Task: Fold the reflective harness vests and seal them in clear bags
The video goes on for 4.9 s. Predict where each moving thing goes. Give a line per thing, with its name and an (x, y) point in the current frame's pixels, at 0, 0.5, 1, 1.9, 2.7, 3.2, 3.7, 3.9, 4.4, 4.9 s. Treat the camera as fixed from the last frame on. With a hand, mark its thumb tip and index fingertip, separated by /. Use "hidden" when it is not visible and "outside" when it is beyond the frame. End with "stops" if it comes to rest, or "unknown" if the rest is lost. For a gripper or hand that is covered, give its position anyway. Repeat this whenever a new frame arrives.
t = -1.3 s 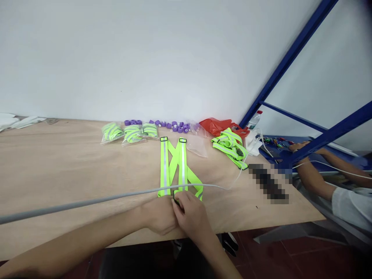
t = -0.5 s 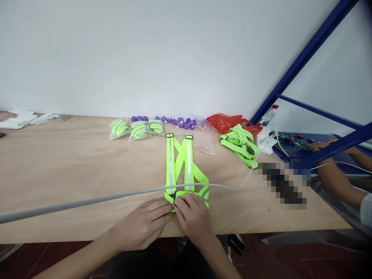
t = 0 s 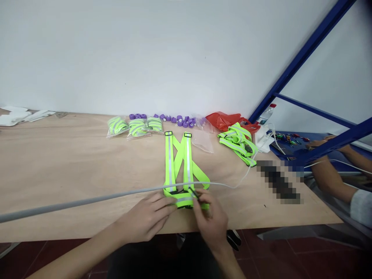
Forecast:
neon green reflective harness vest: (183, 172) (188, 175) (187, 172) (187, 172) (190, 176) stops
left hand: (167, 215)/(180, 210) (189, 210)/(196, 200) (192, 211)/(196, 203) (190, 210)/(199, 197) (188, 209)/(196, 191) (182, 211)/(193, 189) (175, 208)/(187, 199) (172, 211)/(180, 206) (168, 212)/(181, 202) (177, 211)/(183, 203)
right hand: (196, 199)/(197, 200) (240, 205)/(240, 200) (202, 197)/(196, 185) (206, 190)/(195, 183) (205, 202)/(200, 192) (206, 206)/(198, 195) (199, 205)/(193, 195) (197, 206)/(191, 195) (198, 208)/(190, 199) (200, 209)/(191, 203)

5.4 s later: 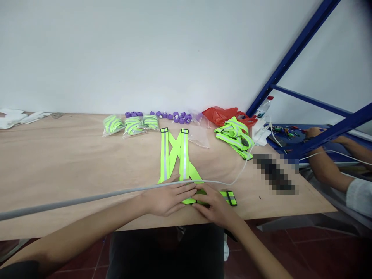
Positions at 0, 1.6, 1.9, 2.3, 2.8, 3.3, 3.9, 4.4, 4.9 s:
neon green reflective harness vest: (183, 170) (174, 161) (172, 162) (174, 167) (173, 166) (174, 166) (177, 162) stops
right hand: (194, 202)/(187, 199) (170, 188)/(170, 193) (171, 185)/(175, 194) (160, 199)/(166, 204) (164, 204)/(167, 210) (184, 198)/(171, 194) (192, 185)/(185, 174) (195, 161)/(197, 162) (189, 161)/(190, 162)

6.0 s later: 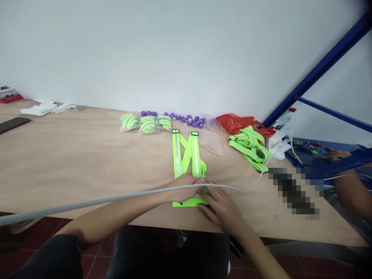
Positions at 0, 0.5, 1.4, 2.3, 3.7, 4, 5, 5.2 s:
left hand: (205, 180)/(197, 194) (179, 182)/(177, 183) (175, 206)/(179, 206) (177, 206)/(184, 193) (172, 206)/(178, 185) (173, 207)/(179, 186) (173, 206)/(170, 206) (175, 205)/(175, 205)
right hand: (201, 202)/(196, 190) (201, 207)/(188, 200) (183, 203)/(181, 201) (182, 203)/(179, 205) (175, 203)/(174, 196) (178, 204)/(175, 195) (194, 204)/(184, 190) (194, 207)/(184, 193)

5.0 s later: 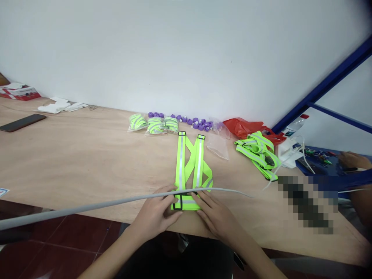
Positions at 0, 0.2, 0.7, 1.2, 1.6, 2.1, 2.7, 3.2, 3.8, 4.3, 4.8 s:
neon green reflective harness vest: (192, 173) (192, 173) (192, 190) (192, 190) (192, 191) stops
left hand: (178, 209)/(175, 208) (180, 207)/(180, 208) (171, 234)/(184, 222) (172, 230)/(187, 221) (170, 233)/(189, 219) (174, 239)/(190, 222) (174, 230)/(186, 220) (175, 233)/(189, 221) (174, 234)/(184, 222) (167, 227)/(181, 221) (172, 227)/(185, 219)
right hand: (199, 208)/(189, 193) (200, 211)/(190, 196) (204, 233)/(192, 221) (208, 232)/(195, 221) (208, 231)/(195, 222) (205, 237)/(196, 225) (207, 232)/(200, 216) (210, 232)/(201, 216) (211, 232)/(203, 219) (207, 234)/(201, 222) (211, 229)/(204, 220)

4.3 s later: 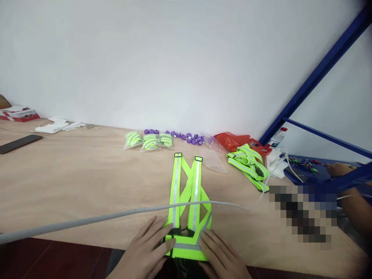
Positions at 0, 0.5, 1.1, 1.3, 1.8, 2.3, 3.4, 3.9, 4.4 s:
neon green reflective harness vest: (188, 208) (187, 209) (186, 203) (187, 203) (187, 203) (187, 203) (186, 210) (186, 220) (185, 220)
left hand: (161, 251)/(176, 242) (166, 249)/(179, 238) (176, 213)/(180, 211) (176, 213)/(179, 211) (176, 214)/(181, 200) (178, 215)/(180, 218) (177, 266)/(184, 220) (173, 257)/(187, 234) (179, 259)/(188, 235)
right hand: (204, 256)/(196, 241) (207, 249)/(199, 239) (206, 217)/(200, 218) (205, 217)/(199, 214) (207, 217)/(200, 206) (212, 223)/(197, 214) (195, 259)/(192, 224) (205, 249)/(194, 239) (205, 249)/(195, 236)

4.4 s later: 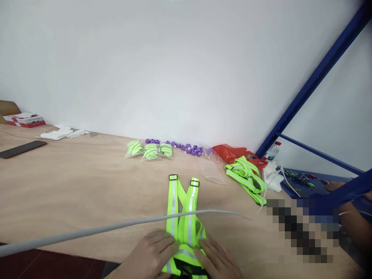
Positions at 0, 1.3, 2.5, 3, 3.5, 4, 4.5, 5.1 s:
neon green reflective harness vest: (184, 232) (184, 217) stops
left hand: (176, 274)/(186, 248) (177, 222)/(177, 202) (175, 229)/(193, 212) (189, 239)/(202, 232) (196, 248)/(202, 233) (193, 249)/(196, 230) stops
right hand: (203, 265)/(193, 250) (199, 231)/(195, 213) (187, 209)/(185, 211) (187, 207)/(180, 201) (184, 203)/(180, 196) (188, 201)/(188, 200) (191, 183)/(189, 177) (191, 184)/(189, 183)

